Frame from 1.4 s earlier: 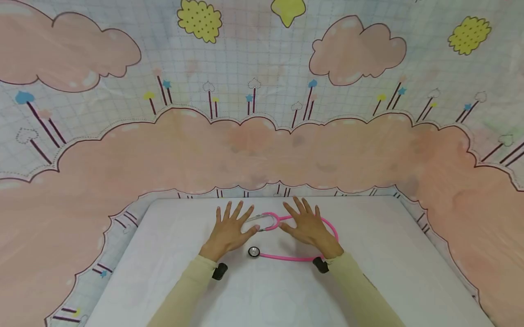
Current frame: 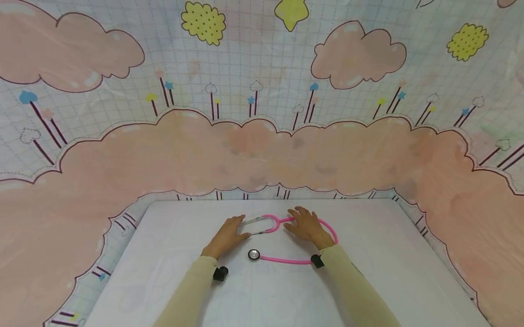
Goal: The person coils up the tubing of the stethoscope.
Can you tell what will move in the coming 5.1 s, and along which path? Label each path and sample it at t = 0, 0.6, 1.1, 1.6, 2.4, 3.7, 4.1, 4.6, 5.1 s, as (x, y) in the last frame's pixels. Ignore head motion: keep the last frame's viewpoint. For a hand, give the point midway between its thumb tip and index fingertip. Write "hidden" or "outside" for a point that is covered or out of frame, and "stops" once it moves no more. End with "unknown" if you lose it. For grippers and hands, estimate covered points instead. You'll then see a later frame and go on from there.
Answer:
pink stethoscope: (279, 222) (279, 221) (279, 222) (278, 215) (277, 212) (273, 216) (275, 220) (283, 229) (289, 236)
left hand: (242, 225) (242, 229) (241, 230) (239, 226) (244, 226) (240, 227) (242, 230) (249, 236) (256, 242)
right hand: (281, 218) (284, 221) (286, 220) (285, 213) (285, 210) (300, 204) (297, 201) (293, 199) (285, 201)

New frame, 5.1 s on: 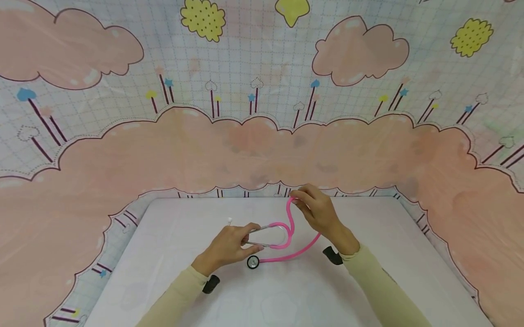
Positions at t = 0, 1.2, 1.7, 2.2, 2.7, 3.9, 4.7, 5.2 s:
pink stethoscope: (290, 234) (296, 234) (292, 225) (282, 213) (271, 205) (258, 202) (262, 213) (271, 223)
left hand: (256, 240) (266, 238) (264, 232) (257, 222) (249, 213) (238, 212) (243, 220) (250, 229)
right hand: (285, 200) (266, 210) (264, 219) (258, 221) (258, 226) (272, 237) (283, 232) (283, 225)

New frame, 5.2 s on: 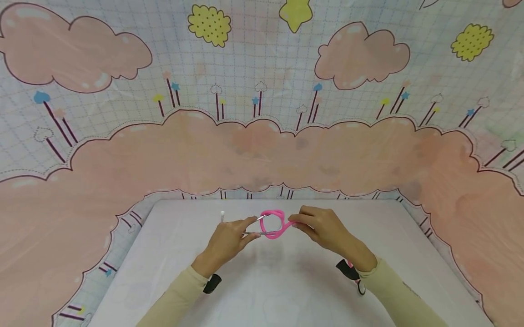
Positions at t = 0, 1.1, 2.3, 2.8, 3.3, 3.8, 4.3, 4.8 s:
pink stethoscope: (273, 223) (291, 243) (272, 215) (256, 199) (260, 203) (264, 206) (269, 211) (273, 216)
left hand: (253, 229) (269, 246) (254, 223) (243, 211) (246, 214) (248, 217) (252, 220) (258, 224)
right hand: (285, 225) (276, 224) (272, 217) (275, 221) (280, 228) (282, 232) (283, 238) (284, 241)

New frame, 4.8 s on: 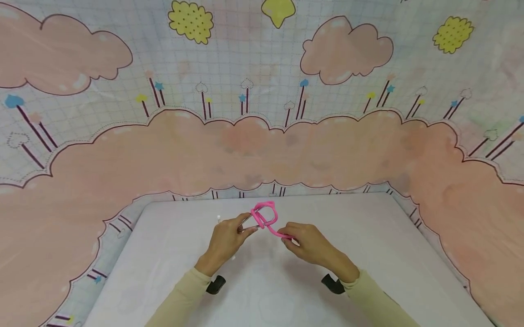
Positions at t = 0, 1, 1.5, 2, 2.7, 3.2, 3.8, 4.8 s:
pink stethoscope: (264, 214) (270, 225) (274, 234) (279, 244) (282, 250) (276, 237) (272, 233) (258, 217)
left hand: (249, 223) (254, 232) (258, 239) (260, 247) (264, 252) (260, 242) (258, 236) (243, 222)
right hand: (275, 239) (274, 233) (272, 232) (270, 235) (270, 233) (268, 221) (266, 226) (267, 239)

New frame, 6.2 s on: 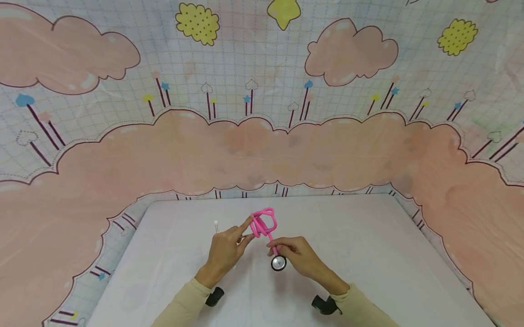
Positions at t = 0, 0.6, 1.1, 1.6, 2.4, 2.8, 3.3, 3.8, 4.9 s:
left hand: (249, 227) (250, 227) (257, 231) (260, 230) (260, 232) (259, 233) (256, 234) (256, 236) (255, 230)
right hand: (266, 247) (267, 244) (272, 237) (273, 233) (276, 225) (275, 225) (274, 223) stops

